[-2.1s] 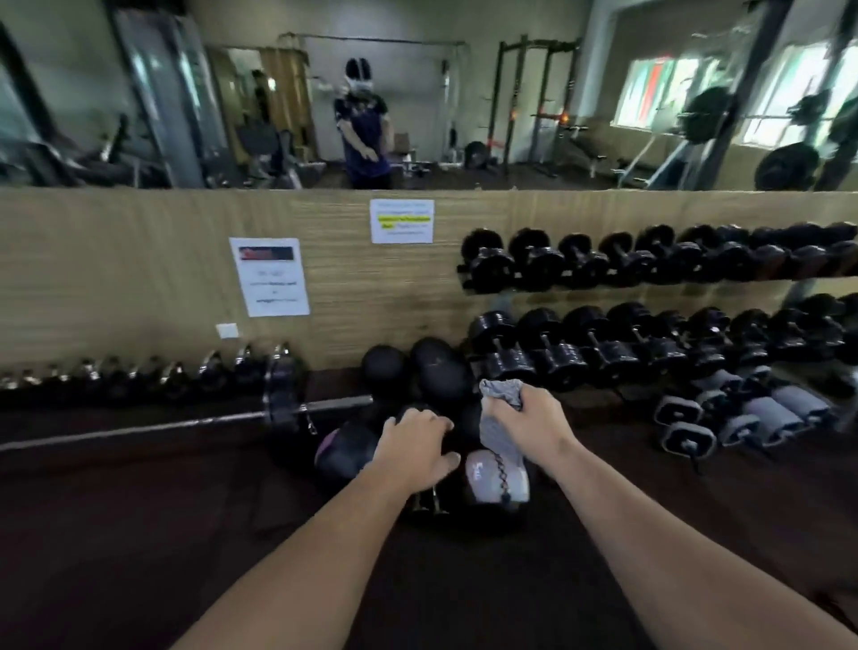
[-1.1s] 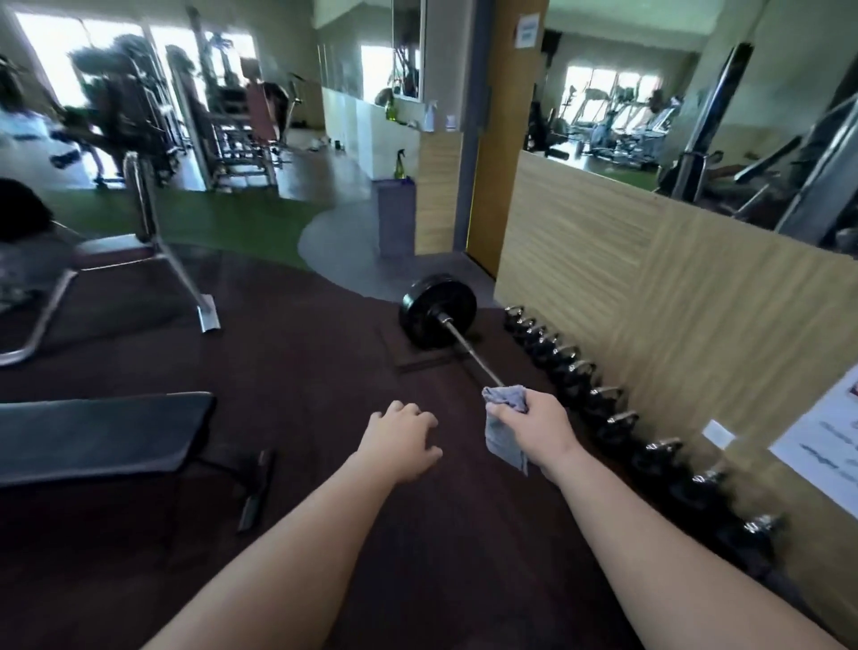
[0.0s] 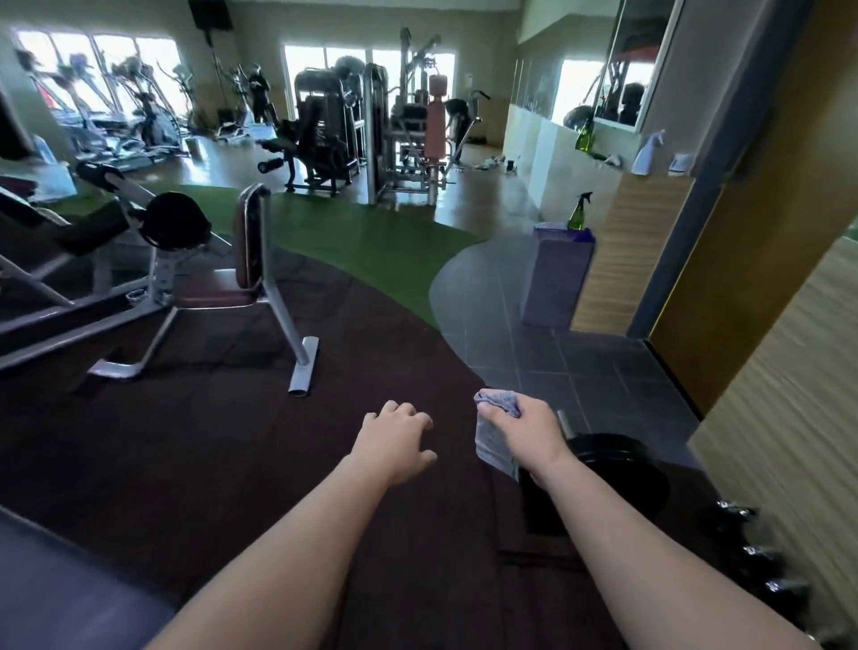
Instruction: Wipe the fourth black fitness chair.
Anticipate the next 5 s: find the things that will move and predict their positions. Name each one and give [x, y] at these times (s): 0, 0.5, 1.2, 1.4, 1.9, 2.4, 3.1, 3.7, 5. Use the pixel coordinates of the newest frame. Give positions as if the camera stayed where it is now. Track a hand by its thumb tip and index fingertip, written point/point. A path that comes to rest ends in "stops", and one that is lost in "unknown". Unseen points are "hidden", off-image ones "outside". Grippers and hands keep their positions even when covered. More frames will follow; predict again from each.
folded gray cleaning cloth: [495, 433] [457, 286] [423, 206] [415, 194] [396, 170] [364, 157] [321, 142] [274, 136] [146, 129]
left hand: [436, 454]/[430, 425] [418, 305]/[416, 295] [398, 224]/[395, 219] [391, 209]/[389, 205] [378, 183]/[375, 181] [348, 168]/[346, 167] [311, 154]/[307, 153] [265, 146]/[260, 146] [144, 141]/[135, 140]
right hand: [480, 408]/[478, 400] [450, 274]/[449, 268] [417, 198]/[417, 199] [410, 187]/[410, 188] [391, 163]/[394, 169] [360, 152]/[360, 152] [316, 138]/[319, 141] [269, 133]/[271, 135] [138, 124]/[143, 128]

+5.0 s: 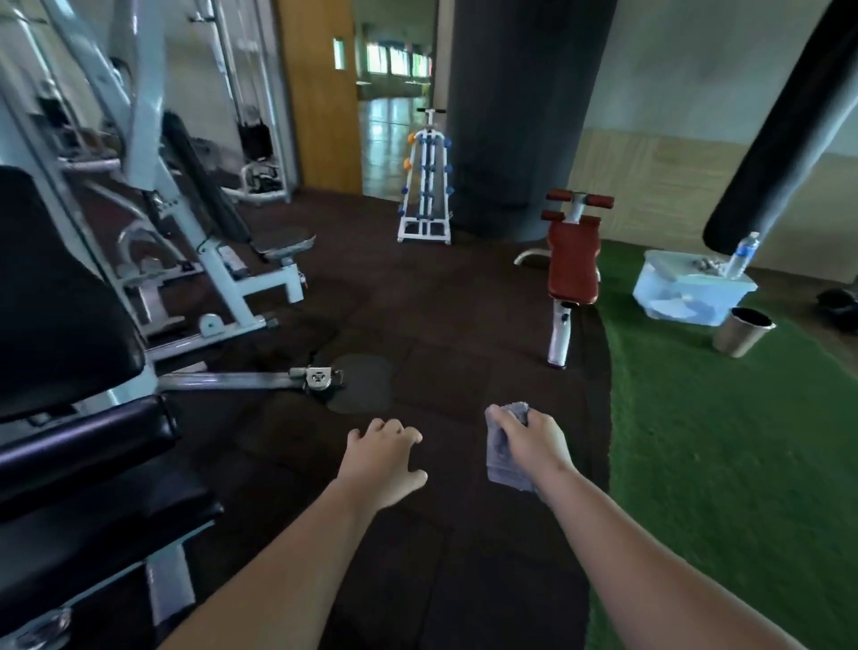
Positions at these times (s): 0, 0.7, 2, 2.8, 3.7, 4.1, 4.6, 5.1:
folded gray cleaning cloth: [505, 448] [392, 288] [142, 348] [112, 427] [112, 444] [112, 468] [88, 488] [39, 518]
left hand: [425, 471]/[420, 434] [354, 319]/[346, 306] [122, 340]/[140, 350] [126, 429]/[131, 437] [76, 406]/[56, 428] [47, 424]/[9, 450] [34, 429]/[14, 447] [30, 424]/[12, 452]
right hand: [496, 406]/[499, 432] [390, 271]/[382, 279] [119, 343]/[122, 351] [75, 438]/[84, 426] [97, 442]/[80, 458] [99, 472]/[74, 484] [95, 496]/[55, 512] [36, 527]/outside

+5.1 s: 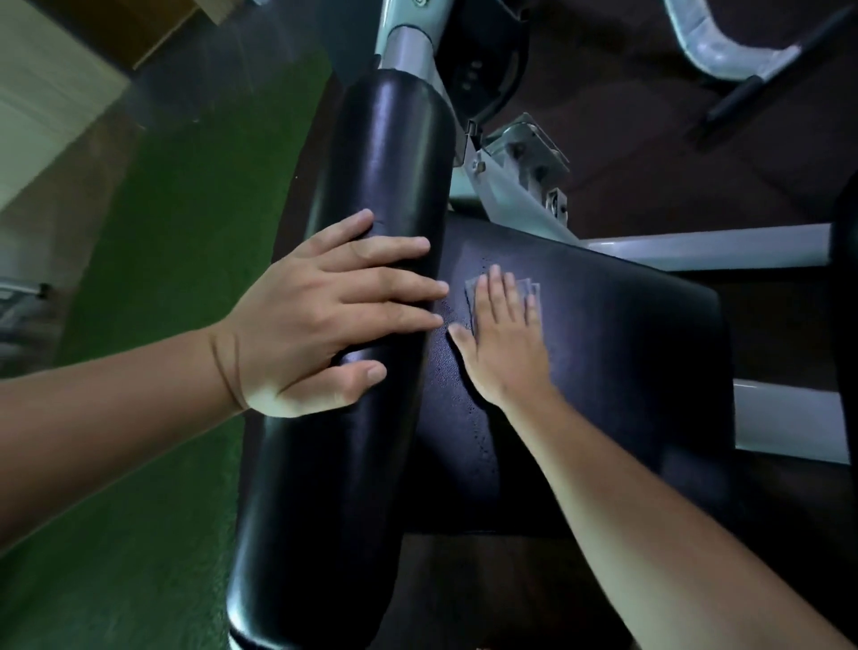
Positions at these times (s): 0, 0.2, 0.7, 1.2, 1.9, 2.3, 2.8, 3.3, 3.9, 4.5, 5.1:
folded gray cleaning cloth: [501, 322] [548, 306] [508, 285] [477, 276] [467, 344] [479, 358] [541, 434] [653, 454] [671, 447] [603, 365] [675, 322]
left hand: [399, 349]/[435, 309] [399, 346]/[435, 309] [402, 345]/[435, 312] [402, 345]/[436, 311] [401, 350]/[432, 311] [386, 378]/[425, 326] [370, 469]/[428, 415] [380, 471]/[426, 420] [385, 476]/[424, 420] stops
right hand: [459, 321]/[488, 279] [524, 312]/[530, 270] [485, 296]/[481, 259] [448, 290]/[442, 254] [432, 354]/[434, 311] [450, 364]/[454, 319] [513, 423]/[536, 378] [627, 449]/[661, 413] [636, 427]/[686, 403] [562, 363]/[593, 326] [645, 309]/[678, 284]

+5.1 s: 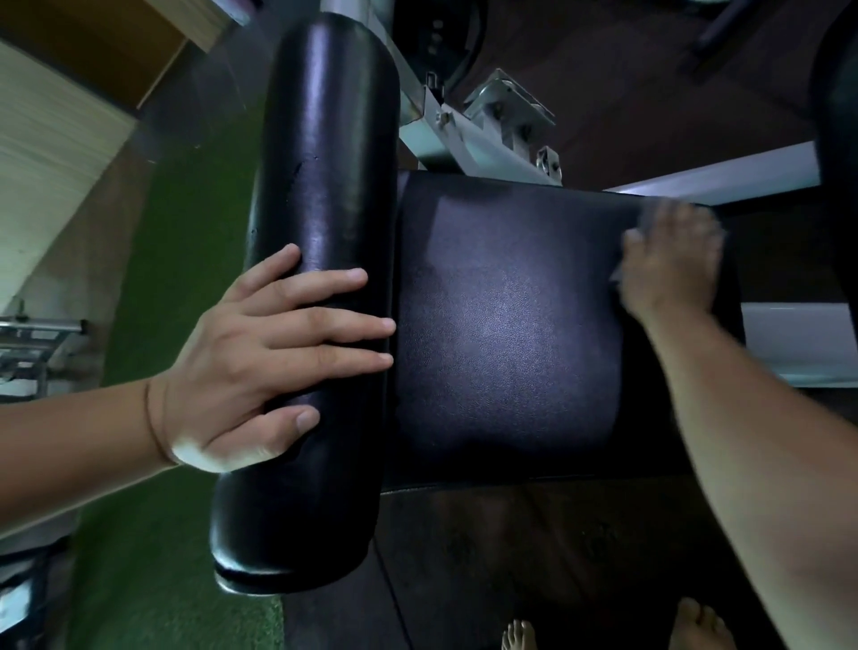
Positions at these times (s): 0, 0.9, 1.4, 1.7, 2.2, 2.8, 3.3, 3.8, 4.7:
folded gray cleaning cloth: [668, 245] [520, 261] [459, 237] [442, 260] [447, 293] [454, 333] [477, 349] [568, 358] [670, 363]
left hand: [338, 385]/[386, 347] [336, 396]/[385, 348] [334, 393]/[385, 346] [334, 395]/[385, 346] [333, 398]/[386, 348] [328, 403]/[382, 347] stops
right hand: [632, 235]/[668, 205] [491, 260]/[504, 215] [429, 242]/[437, 201] [408, 272]/[417, 232] [416, 306]/[420, 262] [418, 339]/[429, 295] [442, 349]/[459, 303] [536, 354]/[571, 312] [635, 356]/[688, 328]

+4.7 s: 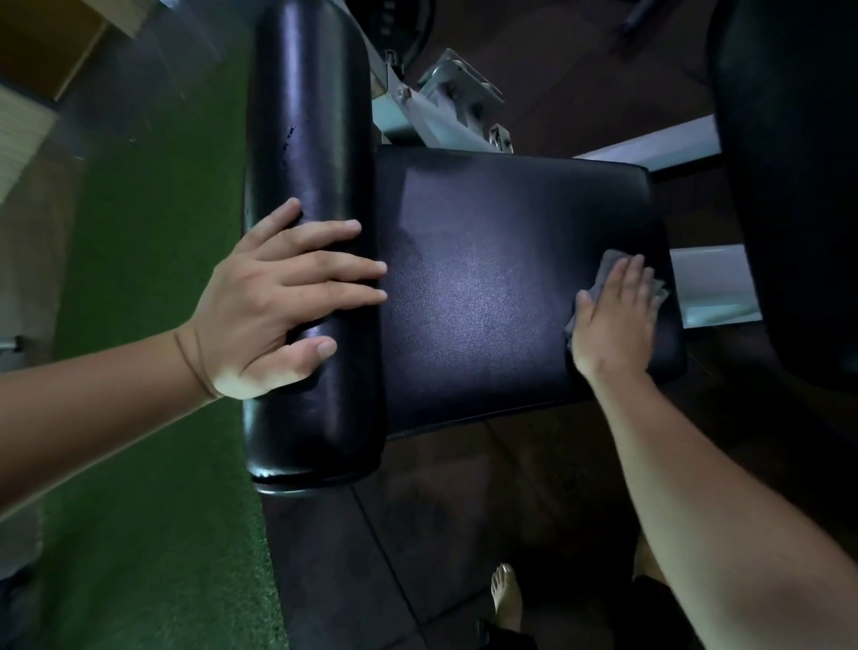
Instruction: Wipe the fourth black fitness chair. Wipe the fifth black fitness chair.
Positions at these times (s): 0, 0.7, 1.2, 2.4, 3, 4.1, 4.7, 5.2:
folded gray cleaning cloth: [615, 299] [555, 278] [536, 291] [490, 306] [468, 391] hidden hidden hidden
left hand: [345, 324]/[379, 289] [343, 322]/[380, 290] [344, 322]/[378, 289] [478, 372]/[457, 291] [422, 394]/[479, 404] outside unknown
right hand: [587, 295]/[628, 269] [528, 278]/[555, 242] [520, 282]/[541, 245] [484, 306]/[556, 273] [449, 491]/[438, 300] unknown

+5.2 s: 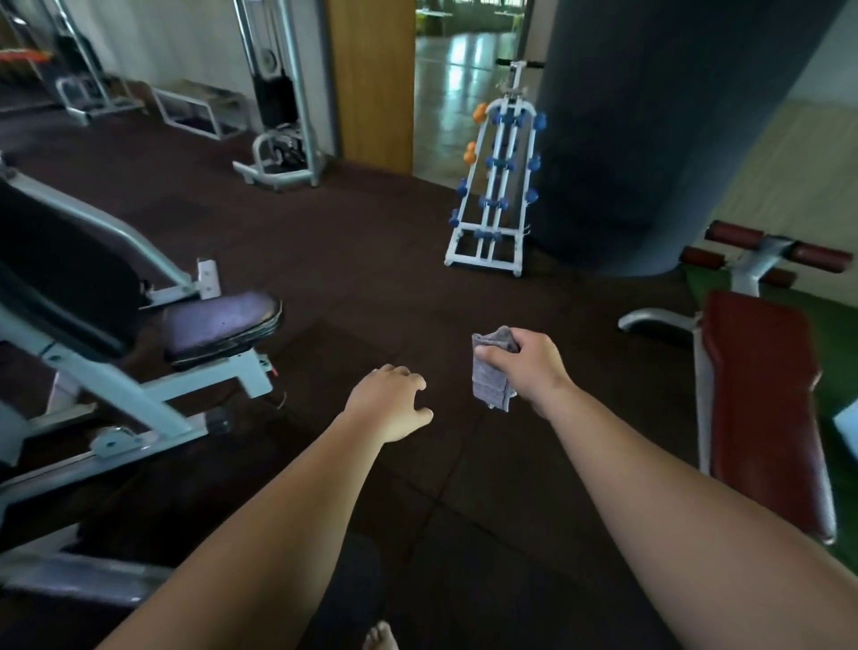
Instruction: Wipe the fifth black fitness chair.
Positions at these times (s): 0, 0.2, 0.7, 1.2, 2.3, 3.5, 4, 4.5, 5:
folded gray cleaning cloth: [492, 369] [480, 313] [445, 221] [334, 191] [233, 293] [224, 301] [214, 314] [210, 326] [197, 334]
left hand: [431, 406]/[425, 379] [431, 344]/[427, 324] [413, 246]/[409, 234] [328, 187]/[329, 185] [238, 298]/[235, 302] [258, 331]/[216, 349] stops
right hand: [478, 348]/[486, 350] [469, 293]/[477, 298] [434, 208]/[440, 213] [323, 176]/[327, 188] [214, 299]/[203, 305] [226, 309]/[204, 311] [216, 321]/[192, 327] [215, 334]/[191, 341] [205, 337]/[184, 350]

